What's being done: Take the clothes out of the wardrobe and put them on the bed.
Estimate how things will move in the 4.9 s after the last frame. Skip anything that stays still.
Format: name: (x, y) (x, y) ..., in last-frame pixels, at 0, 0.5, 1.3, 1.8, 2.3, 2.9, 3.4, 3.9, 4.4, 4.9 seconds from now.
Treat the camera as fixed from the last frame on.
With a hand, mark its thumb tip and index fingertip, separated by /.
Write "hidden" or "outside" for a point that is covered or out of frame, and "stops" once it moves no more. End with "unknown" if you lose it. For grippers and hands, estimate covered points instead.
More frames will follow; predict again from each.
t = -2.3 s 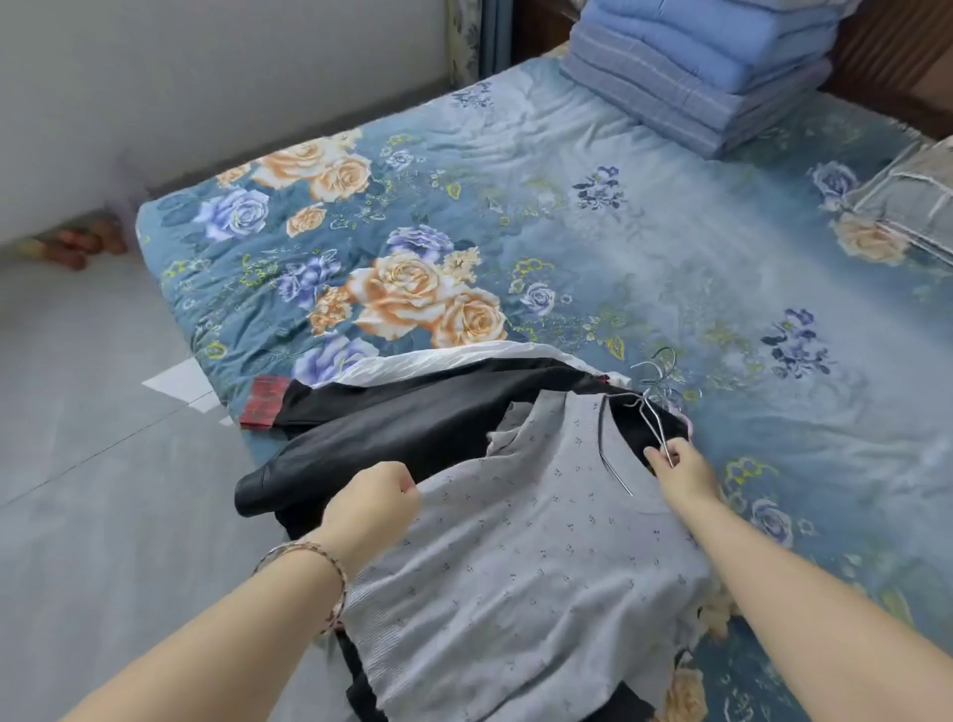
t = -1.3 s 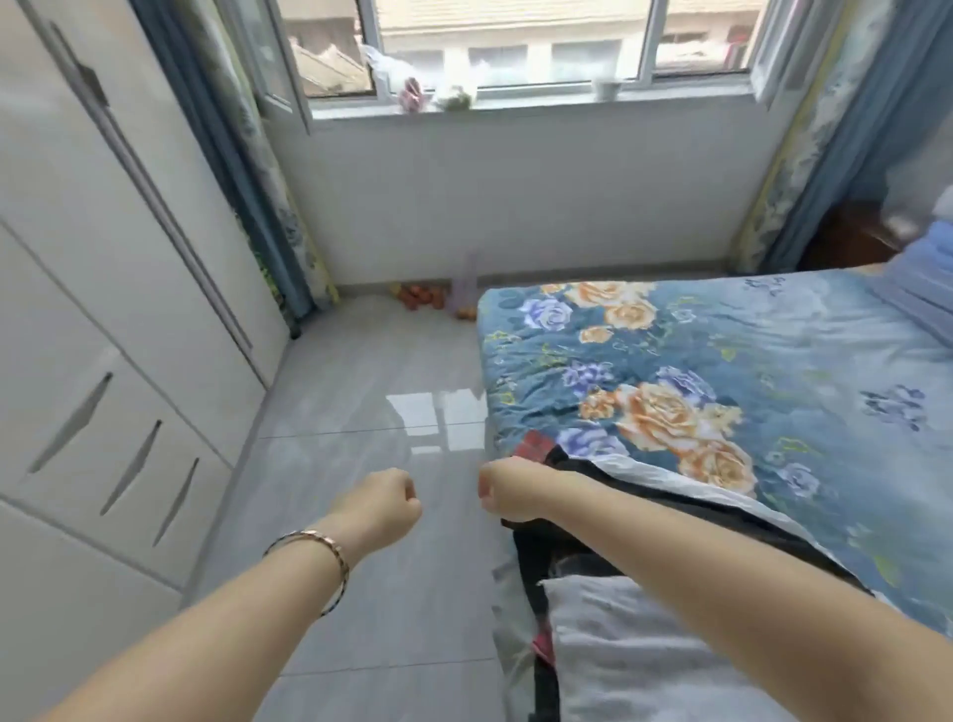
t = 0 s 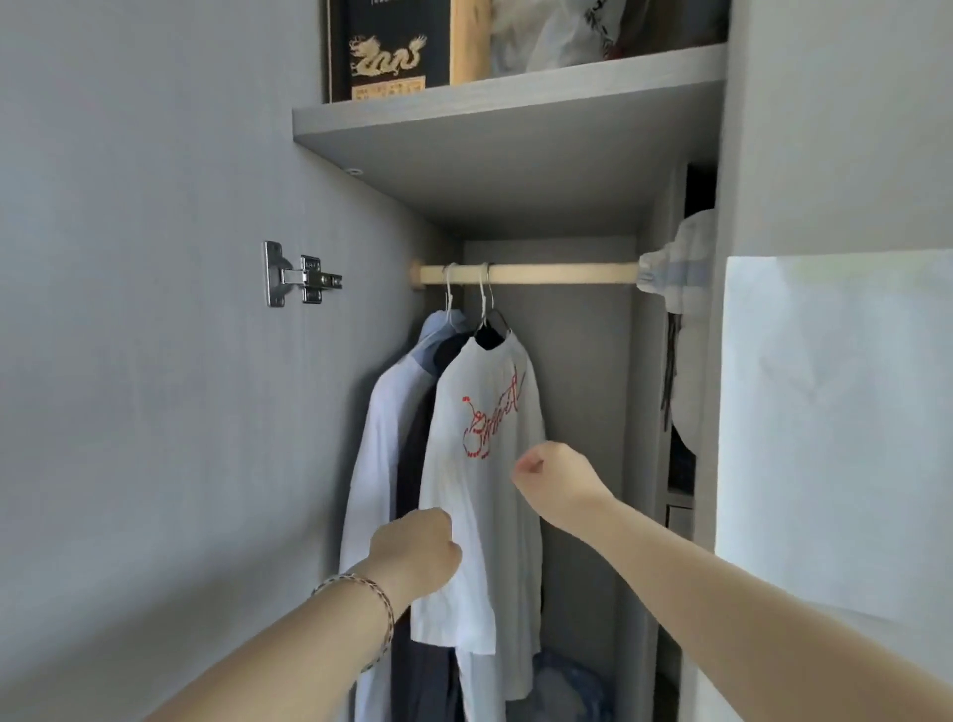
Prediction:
white T-shirt with red script on a hanger: (481, 499) (490, 492) (569, 681) outside hidden hidden hidden hidden hidden hidden
left hand: (441, 536)/(441, 550) (392, 471)/(385, 476) (459, 572)/(452, 589) outside unknown
right hand: (524, 468)/(518, 487) (463, 349)/(479, 344) (582, 512)/(572, 515) outside unknown

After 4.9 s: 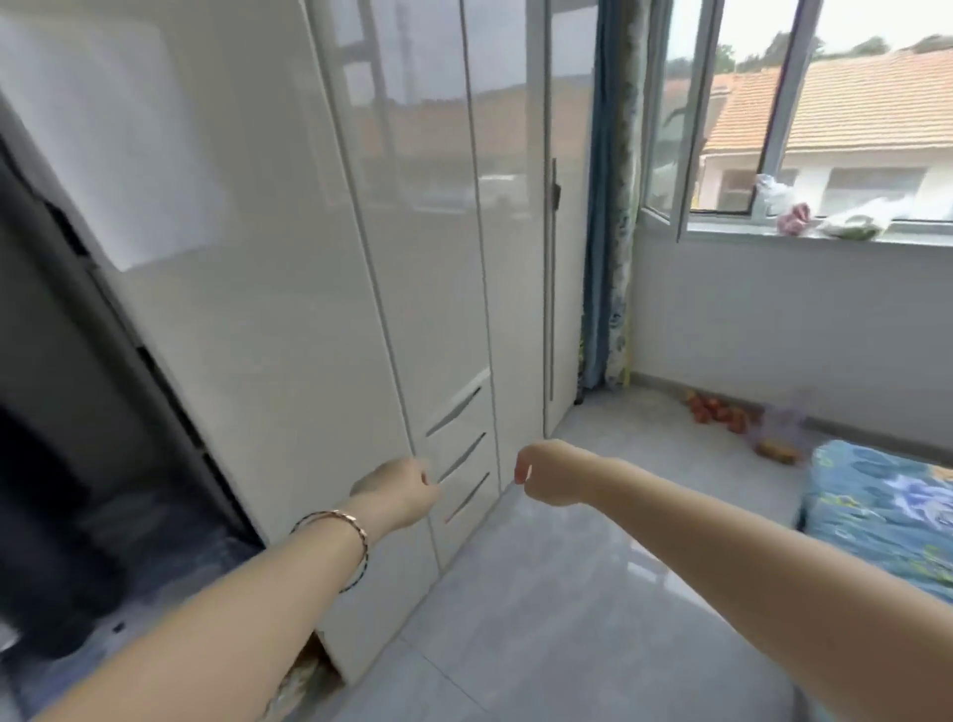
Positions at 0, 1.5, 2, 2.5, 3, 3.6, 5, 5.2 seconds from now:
black zip jacket on a hanger: (42, 536) outside outside (74, 408) (258, 493) outside outside outside
left hand: (421, 489)/(421, 506) outside outside outside (270, 479)/(266, 498) (668, 616)/(675, 644) outside outside
right hand: (533, 477)/(519, 478) outside outside (39, 295)/(8, 293) (381, 364)/(348, 361) outside unknown

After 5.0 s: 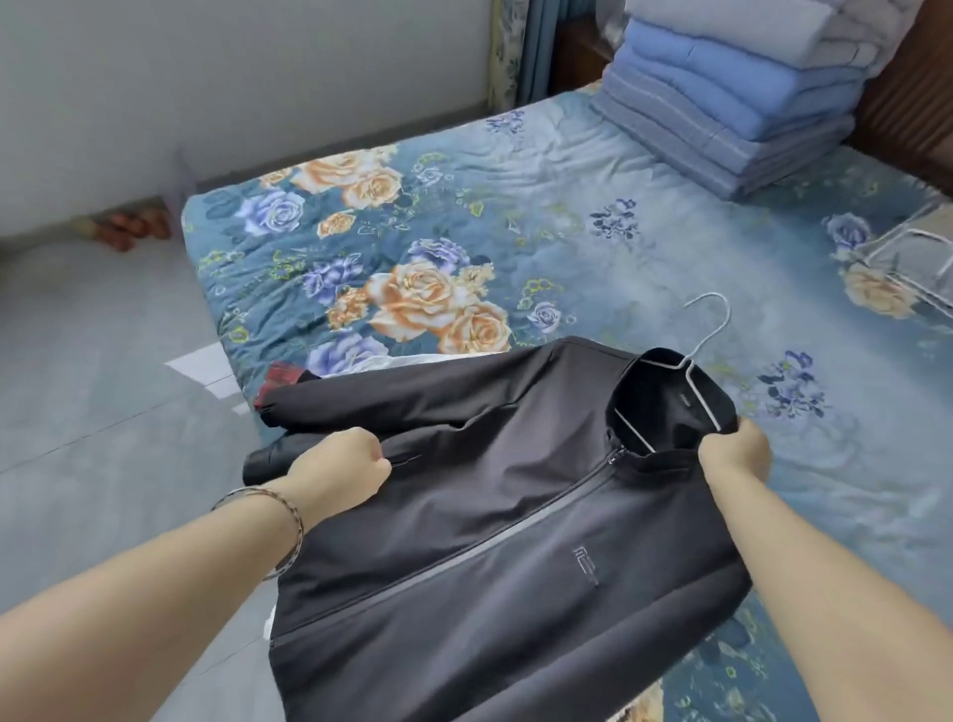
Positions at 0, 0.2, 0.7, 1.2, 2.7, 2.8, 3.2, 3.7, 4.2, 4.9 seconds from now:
black zip jacket on a hanger: (499, 536) (488, 543) (577, 719) stops
left hand: (374, 459)/(368, 482) (383, 454)/(379, 476) (185, 511)/(187, 533) unknown
right hand: (721, 450)/(712, 433) (674, 460)/(698, 443) (304, 495)/(306, 493) outside unknown

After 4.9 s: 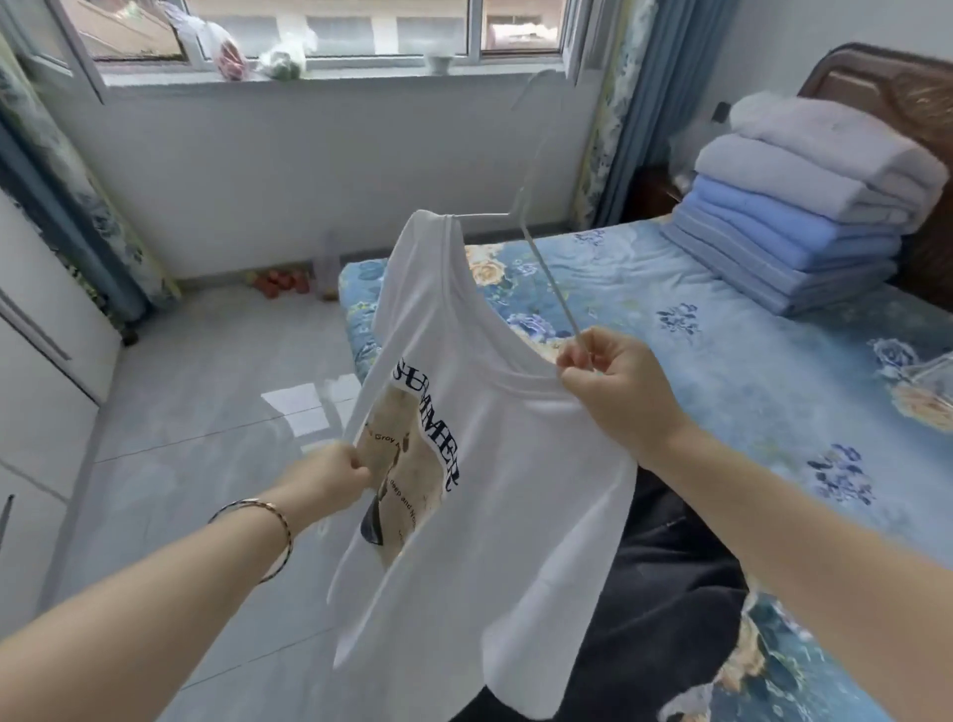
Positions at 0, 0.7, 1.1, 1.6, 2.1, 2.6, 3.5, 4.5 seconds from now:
white SUMMER print T-shirt on a hanger: (469, 499) (567, 528) (559, 531) (707, 559) stops
left hand: (355, 474)/(359, 493) (504, 491)/(505, 507) (480, 483)/(482, 499) (255, 501)/(261, 513) outside unknown
right hand: (566, 374)/(585, 376) (735, 498)/(732, 492) (687, 497)/(685, 484) (355, 455)/(344, 463) outside unknown

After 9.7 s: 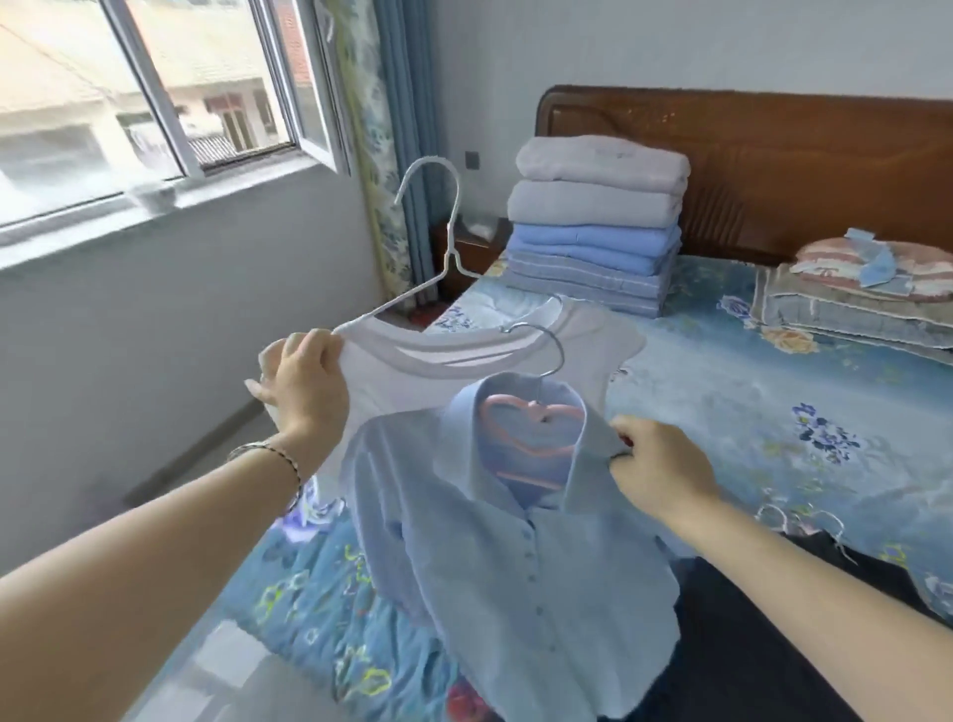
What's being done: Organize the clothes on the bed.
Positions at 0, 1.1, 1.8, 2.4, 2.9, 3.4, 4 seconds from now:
white SUMMER print T-shirt on a hanger: (417, 387) (37, 454) (351, 402) (285, 398) (20, 339) outside (92, 440)
light blue button shirt on a pink hanger: (529, 573) (452, 563) (470, 538) stops
left hand: (321, 342)/(339, 355) (89, 337)/(101, 350) (339, 354)/(338, 365) (261, 323)/(264, 330) (44, 280)/(7, 287) outside (88, 374)/(96, 380)
right hand: (628, 454)/(620, 460) (488, 428)/(489, 423) (550, 429)/(559, 417) (363, 366)/(363, 381) (87, 250)/(101, 264) (12, 242)/(11, 256) (199, 270)/(191, 287)

